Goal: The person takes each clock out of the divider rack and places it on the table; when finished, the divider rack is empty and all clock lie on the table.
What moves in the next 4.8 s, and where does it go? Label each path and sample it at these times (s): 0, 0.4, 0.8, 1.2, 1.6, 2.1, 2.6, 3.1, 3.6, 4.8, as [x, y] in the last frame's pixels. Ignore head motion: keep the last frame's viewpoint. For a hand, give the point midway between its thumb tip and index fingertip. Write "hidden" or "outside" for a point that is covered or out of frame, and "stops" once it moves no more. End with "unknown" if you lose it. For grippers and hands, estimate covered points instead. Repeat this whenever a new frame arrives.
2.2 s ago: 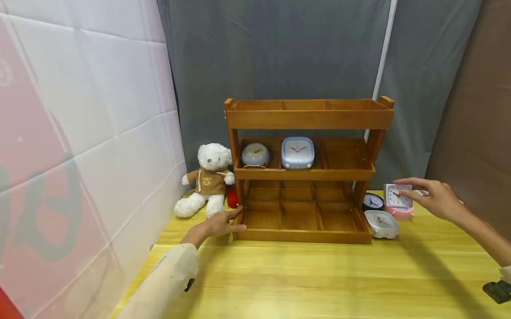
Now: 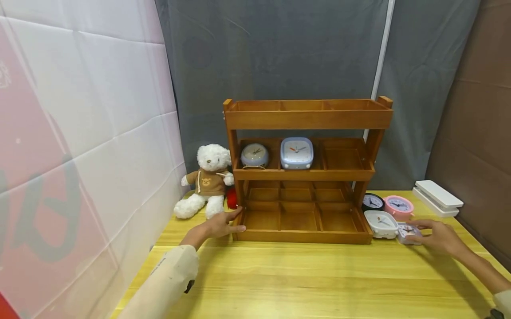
right hand: [394, 230] [393, 227] [392, 224] [392, 222] [389, 216] [378, 205] [361, 192] [340, 176] [313, 162] [284, 156]

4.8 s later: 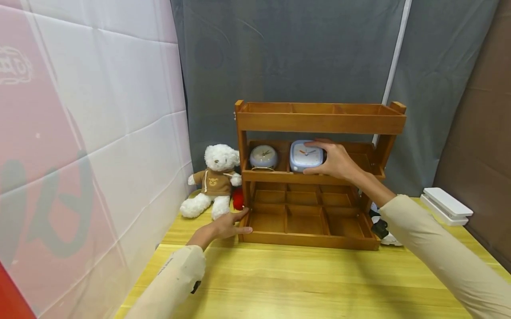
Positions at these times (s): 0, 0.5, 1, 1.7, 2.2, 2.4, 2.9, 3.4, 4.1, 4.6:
large light blue square clock: [306, 156] [308, 154] [315, 154] [339, 169] [368, 184] [380, 191] [407, 213] [425, 233] [435, 247] [438, 247]
right hand: [293, 158] [295, 156] [302, 156] [327, 171] [354, 187] [366, 194] [391, 215] [409, 230] [419, 243] [422, 242]

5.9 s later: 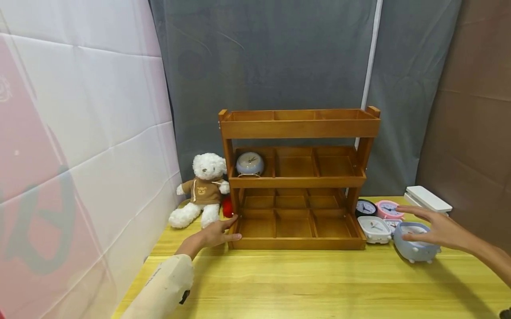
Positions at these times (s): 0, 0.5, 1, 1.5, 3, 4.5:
right hand: [386, 222] [365, 214] [344, 203] [324, 190] [251, 166] [232, 167]

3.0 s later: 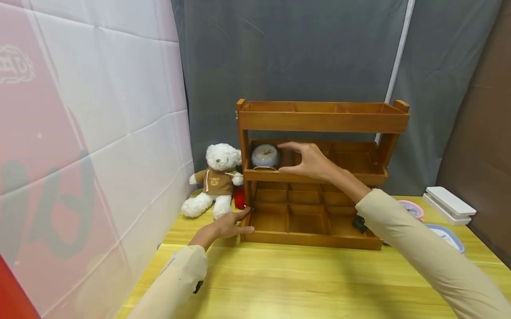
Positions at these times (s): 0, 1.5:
right hand: [268, 159] [247, 160]

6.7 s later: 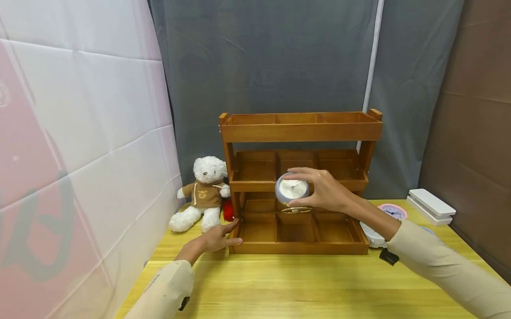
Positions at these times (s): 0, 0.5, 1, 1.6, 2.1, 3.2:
round grey-blue clock with gold stand: [292, 190] [315, 207] [342, 227] [365, 249] [375, 261] [385, 261]
right hand: [276, 192] [298, 208] [324, 228] [345, 249] [355, 259] [366, 259]

